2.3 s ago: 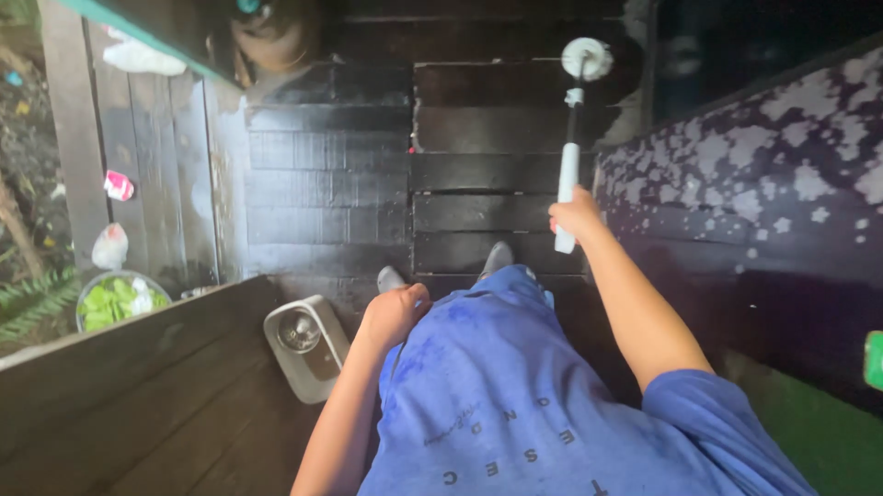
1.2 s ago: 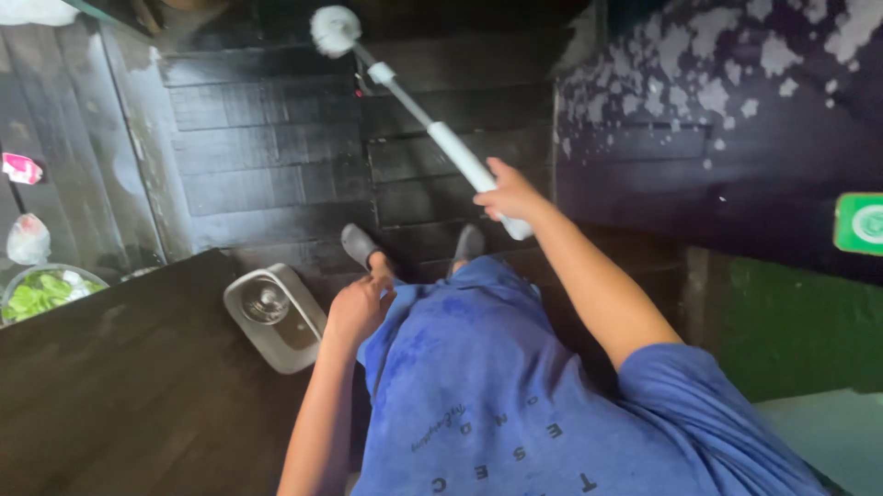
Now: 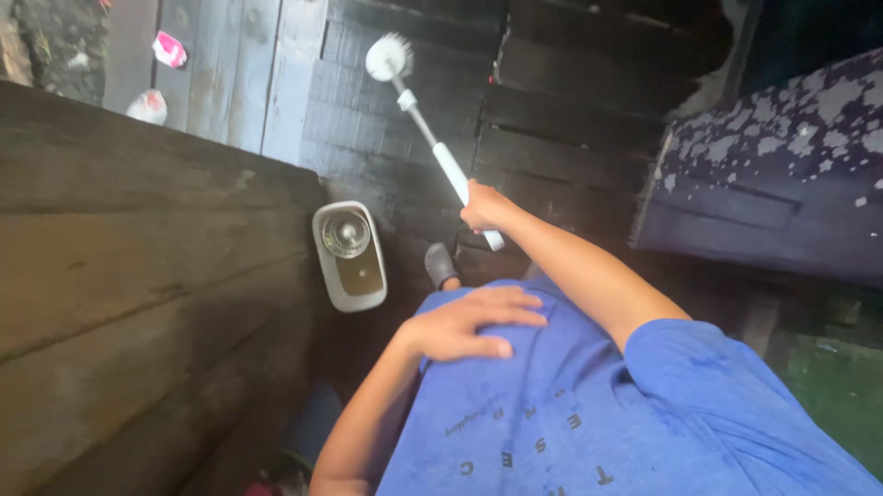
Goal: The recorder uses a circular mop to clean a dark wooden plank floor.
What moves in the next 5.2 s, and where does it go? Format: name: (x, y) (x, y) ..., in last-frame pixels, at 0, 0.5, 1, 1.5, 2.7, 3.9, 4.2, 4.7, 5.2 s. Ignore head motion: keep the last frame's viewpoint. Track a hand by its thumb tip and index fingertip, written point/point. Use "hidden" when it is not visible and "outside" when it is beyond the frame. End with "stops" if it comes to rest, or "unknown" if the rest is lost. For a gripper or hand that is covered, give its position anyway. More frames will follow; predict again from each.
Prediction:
white round-head spin mop: (424, 127) (515, 145) (688, 221) (521, 179) (699, 290) (531, 286) (661, 355) (728, 396) (723, 437)
left hand: (508, 358)/(539, 324) (544, 322)/(566, 318) (570, 345)/(560, 338) (501, 326)/(495, 315) (604, 391)/(588, 372) (500, 442)/(488, 426) (572, 454)/(560, 435) (623, 495)/(605, 473) outside
right hand: (469, 213)/(473, 198) (565, 227)/(566, 207) (677, 300)/(679, 299) (523, 264)/(523, 252) (702, 400)/(703, 377) (588, 361)/(601, 357) (731, 460)/(739, 455) outside/(806, 489) outside/(794, 489)

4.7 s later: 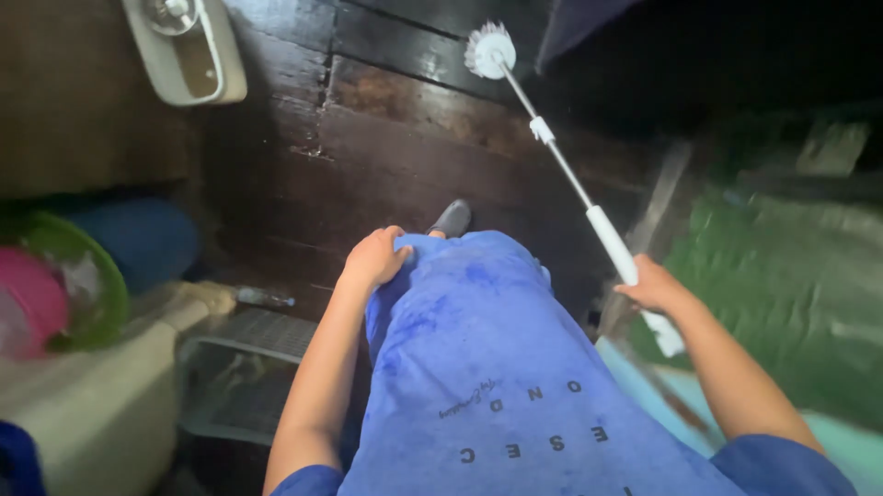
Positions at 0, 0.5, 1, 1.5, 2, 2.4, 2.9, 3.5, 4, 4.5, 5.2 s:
white round-head spin mop: (570, 174) (529, 182) (421, 308) (510, 338) (510, 330) (371, 316) (425, 327) (477, 315) (364, 259) (524, 288) (447, 210)
left hand: (411, 247)/(401, 230) (444, 311)/(428, 292) (522, 370)/(513, 357) (612, 361)/(569, 359) (634, 372)/(601, 375) (444, 334)/(418, 338) (523, 358)/(495, 358) (588, 370)/(558, 367) (414, 269)/(386, 273) (623, 350)/(588, 341) (545, 245)/(511, 244)
right hand: (617, 288)/(632, 270) (612, 272)/(598, 241) (506, 319)/(488, 308) (603, 344)/(576, 330) (637, 261)/(618, 248) (610, 279)/(589, 257) (606, 291)/(579, 273) (638, 272)/(615, 255) (649, 267)/(631, 240) (695, 249)/(669, 226) (653, 228)/(632, 206)

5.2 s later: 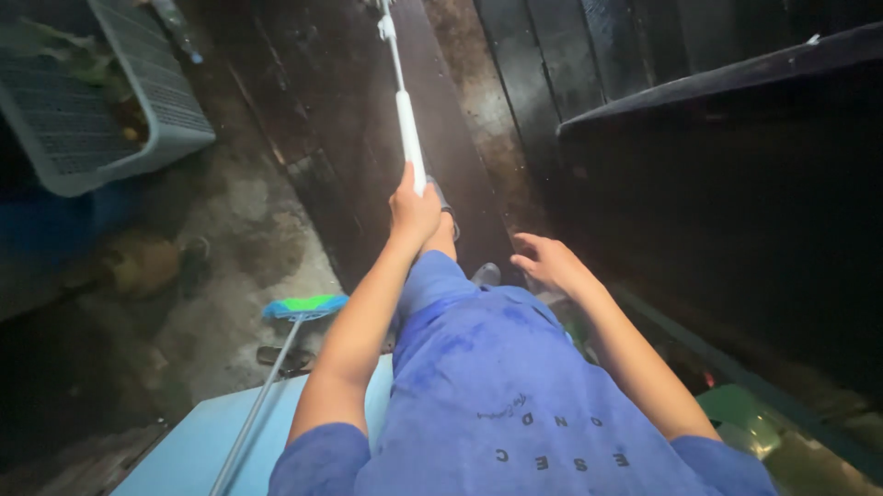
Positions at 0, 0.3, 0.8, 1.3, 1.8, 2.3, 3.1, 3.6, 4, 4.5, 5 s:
white round-head spin mop: (396, 66) (408, 42) (526, 162) (532, 166) (523, 81) (546, 100) outside outside outside outside outside
left hand: (433, 185)/(412, 161) (476, 168)/(448, 144) (533, 275)/(533, 272) (466, 264)/(464, 248) (398, 198)/(394, 186) (407, 168)/(403, 156) (448, 32)/(434, 24) outside outside outside outside
right hand: (513, 260)/(518, 236) (482, 167)/(470, 178) (584, 284)/(584, 272) (573, 287)/(582, 275) (578, 225)/(584, 220) (589, 237)/(592, 231) outside (652, 6)/(658, 11) outside outside outside

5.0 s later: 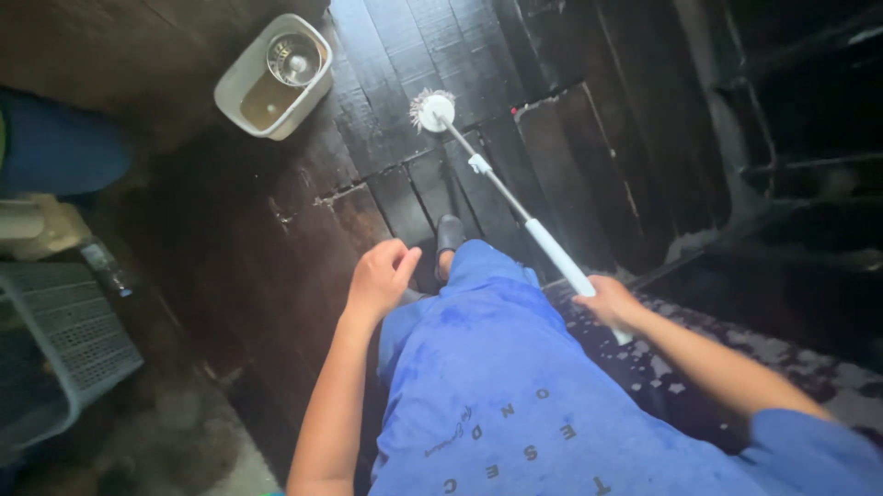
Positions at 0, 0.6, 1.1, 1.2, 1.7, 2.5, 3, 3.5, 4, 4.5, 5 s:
white round-head spin mop: (508, 196) (463, 30) (548, 112) (565, 156) (512, 70) (608, 137) (563, 7) (638, 113) (621, 34) (680, 26) (685, 103)
left hand: (416, 251)/(404, 264) (451, 229)/(444, 243) (490, 222)/(477, 235) (493, 225)/(481, 236) (490, 250)/(482, 261) (543, 200)/(528, 207) (559, 202)/(547, 213) (561, 192)/(546, 199) (586, 168)/(572, 179) (615, 157)/(600, 166) (621, 184)/(605, 189)
right hand: (572, 300)/(575, 296) (496, 114)/(500, 119) (629, 216)/(630, 212) (648, 254)/(647, 249) (567, 155)/(577, 159) (688, 236)/(688, 232) (593, 88)/(600, 89) (715, 214)/(711, 209) (666, 132)/(670, 131) (745, 125)/(750, 123) (751, 197)/(749, 194)

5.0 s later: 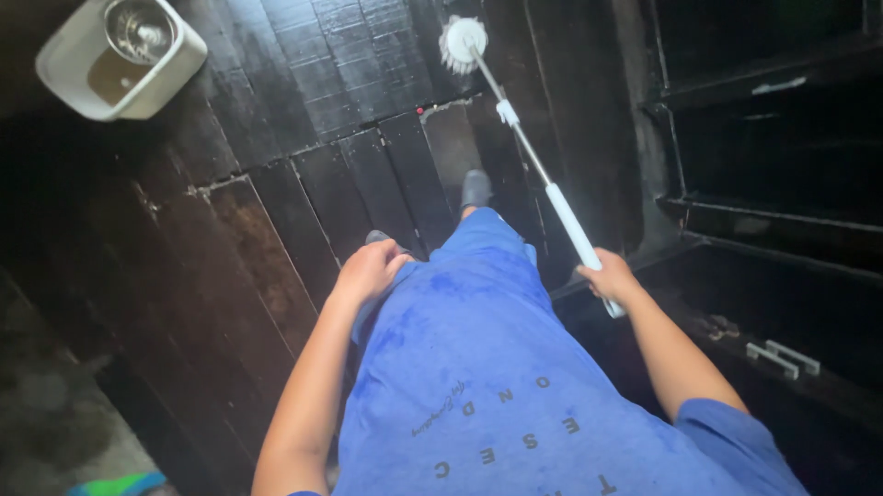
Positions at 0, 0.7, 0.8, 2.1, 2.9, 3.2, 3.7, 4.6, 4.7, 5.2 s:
white round-head spin mop: (531, 154) (570, 72) (569, 70) outside (599, 153) (614, 100) (673, 166) (623, 153) (601, 159) (493, 219)
left hand: (408, 258)/(397, 258) (520, 219)/(507, 223) (520, 222)/(506, 226) (481, 269)/(471, 274) (515, 243)/(506, 244) (551, 238)/(540, 237) (633, 218)/(621, 217) (608, 237)/(598, 238) (599, 241)/(588, 242) (513, 257)/(505, 258)
right hand: (577, 269)/(580, 263) (621, 194)/(620, 185) (615, 187)/(615, 182) (527, 99)/(531, 103) (656, 260)/(653, 253) (665, 194)/(661, 189) (719, 270)/(714, 251) (729, 218)/(708, 207) (716, 209)/(688, 197) (639, 207)/(597, 212)

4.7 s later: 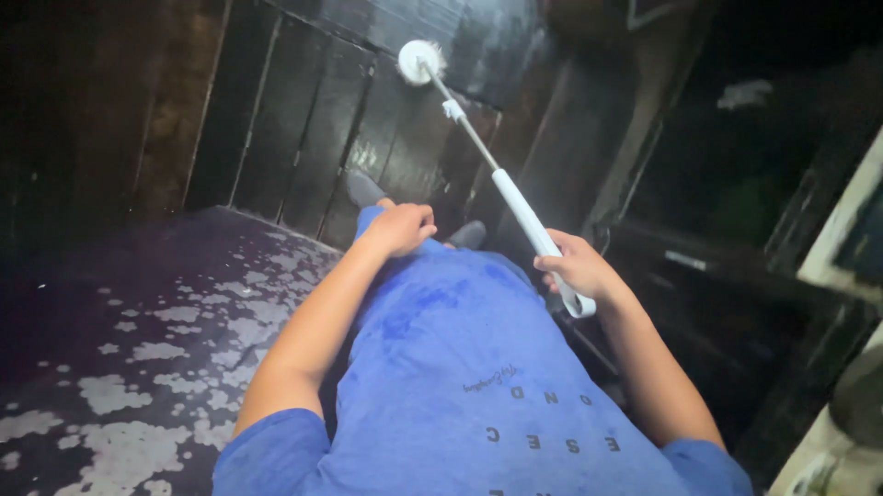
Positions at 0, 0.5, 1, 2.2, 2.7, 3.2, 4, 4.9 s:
white round-head spin mop: (477, 143) (325, 88) (259, 50) outside outside outside outside outside
left hand: (434, 230)/(426, 227) (345, 177)/(341, 177) (294, 162)/(292, 163) outside outside outside outside outside
right hand: (536, 264)/(527, 243) (448, 168)/(420, 158) (365, 119)/(357, 73) outside unknown

